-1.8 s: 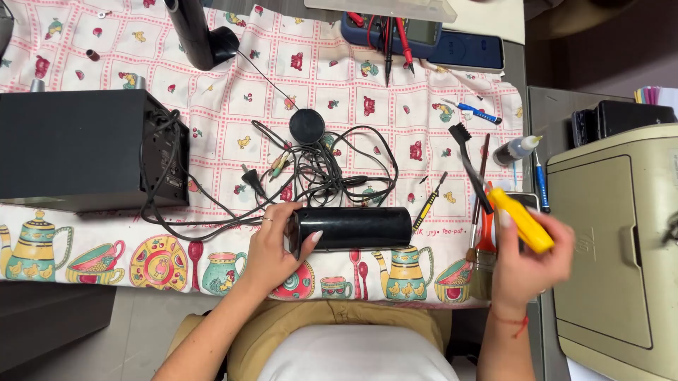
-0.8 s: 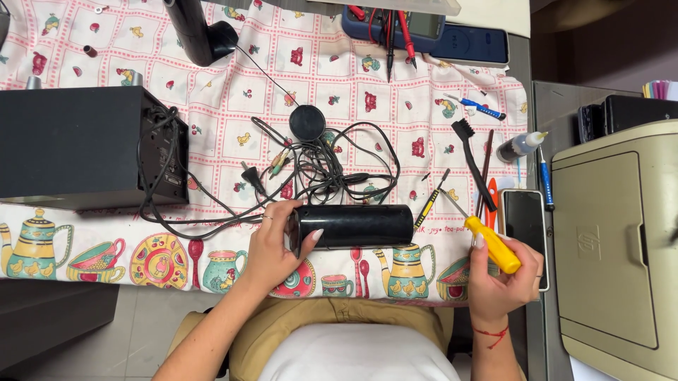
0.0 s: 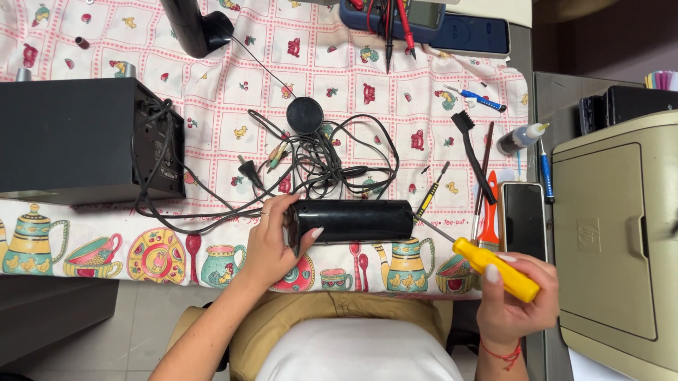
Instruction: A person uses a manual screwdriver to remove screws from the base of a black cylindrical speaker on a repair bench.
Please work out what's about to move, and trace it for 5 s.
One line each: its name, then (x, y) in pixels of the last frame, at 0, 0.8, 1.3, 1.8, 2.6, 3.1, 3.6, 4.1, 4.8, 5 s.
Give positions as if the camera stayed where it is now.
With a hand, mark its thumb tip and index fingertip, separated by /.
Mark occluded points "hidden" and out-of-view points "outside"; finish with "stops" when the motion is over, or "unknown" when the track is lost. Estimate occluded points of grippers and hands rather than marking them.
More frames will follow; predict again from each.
yellow-handled screwdriver: (479, 258) (460, 236) (460, 228) (467, 223) (457, 232) (450, 218) (444, 214) (452, 226) (456, 239) (452, 241)
left hand: (315, 230)/(297, 197) (325, 252)/(299, 212) (323, 256)/(307, 222) (325, 259)/(311, 226) (328, 260)/(311, 225) (330, 271)/(309, 216) (348, 215)/(339, 212) (370, 238)/(352, 207) (363, 242)/(381, 186) (366, 245)/(382, 188)
right hand: (494, 267)/(512, 264) (481, 266)/(472, 251) (465, 254)/(490, 221) (474, 245)/(507, 206) (483, 258)/(470, 231) (455, 233)/(475, 211) (439, 230)/(469, 219) (444, 246)/(472, 227) (480, 257)/(471, 243) (460, 259)/(466, 244)

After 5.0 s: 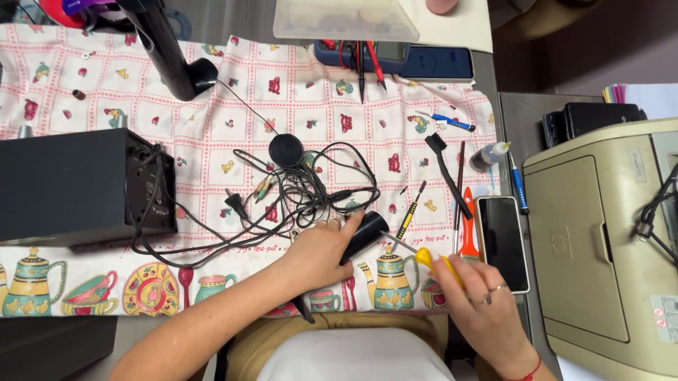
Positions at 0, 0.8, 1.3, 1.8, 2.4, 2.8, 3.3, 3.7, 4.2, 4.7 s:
right hand: (436, 275)/(438, 261) (441, 286)/(441, 264) (444, 268)/(446, 269) (432, 283)/(445, 259) (433, 273)/(444, 266) (421, 271)/(434, 264) (415, 270)/(440, 263) (427, 269)/(426, 273) (431, 282)/(442, 259) (425, 271)/(426, 264)

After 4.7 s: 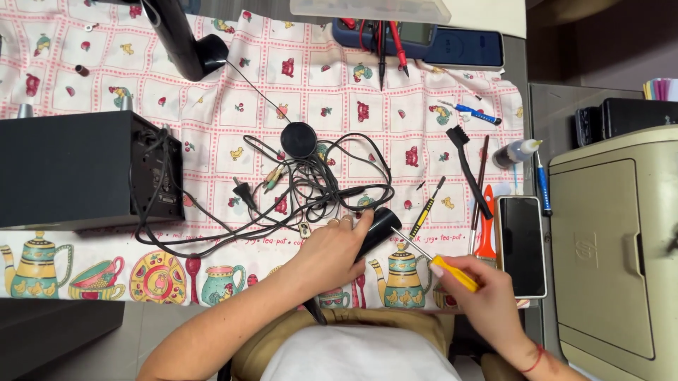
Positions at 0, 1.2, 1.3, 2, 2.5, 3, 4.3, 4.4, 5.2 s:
yellow-handled screwdriver: (442, 266) (441, 259) (443, 270) (438, 267) (440, 263) (435, 271) (433, 268) (431, 266) (425, 281)
right hand: (438, 272)/(439, 265) (431, 260)/(433, 275) (435, 256)/(428, 280) (426, 285)/(440, 285) (432, 271)/(440, 260) (443, 263)/(437, 259) (428, 275)/(445, 268) (424, 275)/(439, 262) (428, 276)/(413, 288)

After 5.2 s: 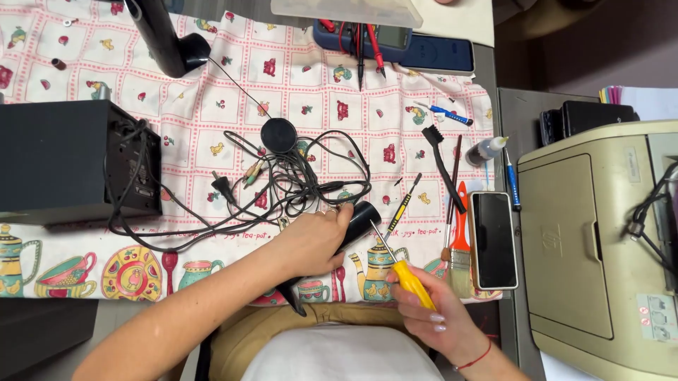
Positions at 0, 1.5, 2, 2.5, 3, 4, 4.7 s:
yellow-handled screwdriver: (404, 273) (406, 243) (407, 243) (418, 251) (420, 252) (482, 178) (489, 184)
small black screw: (397, 182) (397, 182) (397, 182) hidden hidden (432, 178) (436, 186)
left hand: (344, 255)/(348, 206) (344, 254)/(314, 210) stops
right hand: (407, 269)/(392, 280) (410, 231)/(395, 243) (410, 232)/(394, 242) (420, 242)/(406, 251) (424, 244)/(407, 250) (491, 171)/(500, 166) (499, 175)/(506, 173)

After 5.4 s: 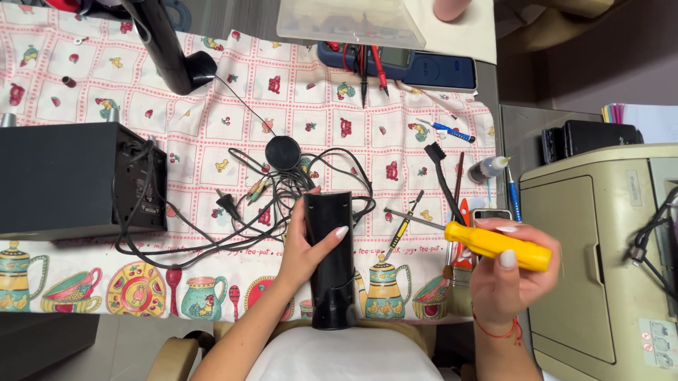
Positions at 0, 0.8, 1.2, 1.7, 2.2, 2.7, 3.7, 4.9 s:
yellow-handled screwdriver: (477, 239) (428, 214) (420, 223) (406, 245) (409, 269) (425, 292) (403, 307) (348, 298)
black cylindrical speaker: (331, 257) (331, 261) (332, 263) (328, 265) (324, 258) (333, 255) (321, 266) (328, 228)
small black screw: (388, 210) (355, 206) (352, 210) hidden hidden hidden hidden hidden
left hand: (342, 230)/(319, 191) (337, 234)/(320, 190) (339, 234)/(324, 194) (343, 241)/(329, 195) (342, 250)/(322, 203) (353, 254)/(322, 221) (337, 270)/(310, 240) (316, 252)/(306, 209)
right hand: (507, 253)/(513, 232) (456, 220)/(459, 206) (443, 232)/(448, 214) (408, 276)/(424, 245) (438, 303)/(427, 271) (427, 313)/(438, 285) (409, 330)/(411, 301) (379, 328)/(358, 321)

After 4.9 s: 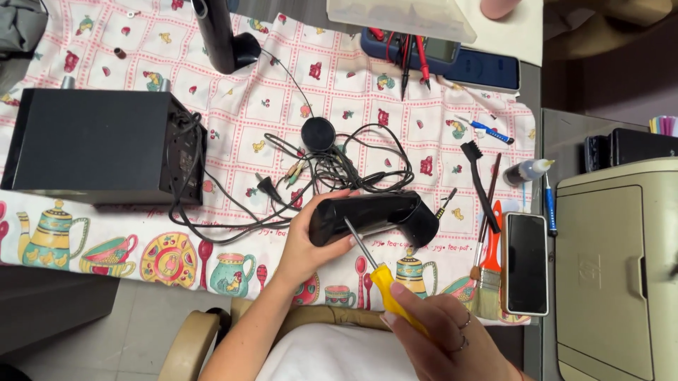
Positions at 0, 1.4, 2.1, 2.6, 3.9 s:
yellow-handled screwdriver: (386, 286) (409, 320) (408, 305) (404, 303) (413, 295)
black cylindrical speaker: (369, 215) (379, 230) (375, 229) (371, 232) (381, 226)
left hand: (355, 238)/(349, 194) (364, 268)/(352, 228) (364, 265)/(340, 231) (361, 270)/(338, 236) (371, 264)/(351, 226)
right hand: (414, 320)/(397, 309) (406, 358)/(439, 328) (401, 330)/(423, 318) (415, 330)/(435, 302) (426, 321)/(419, 308)

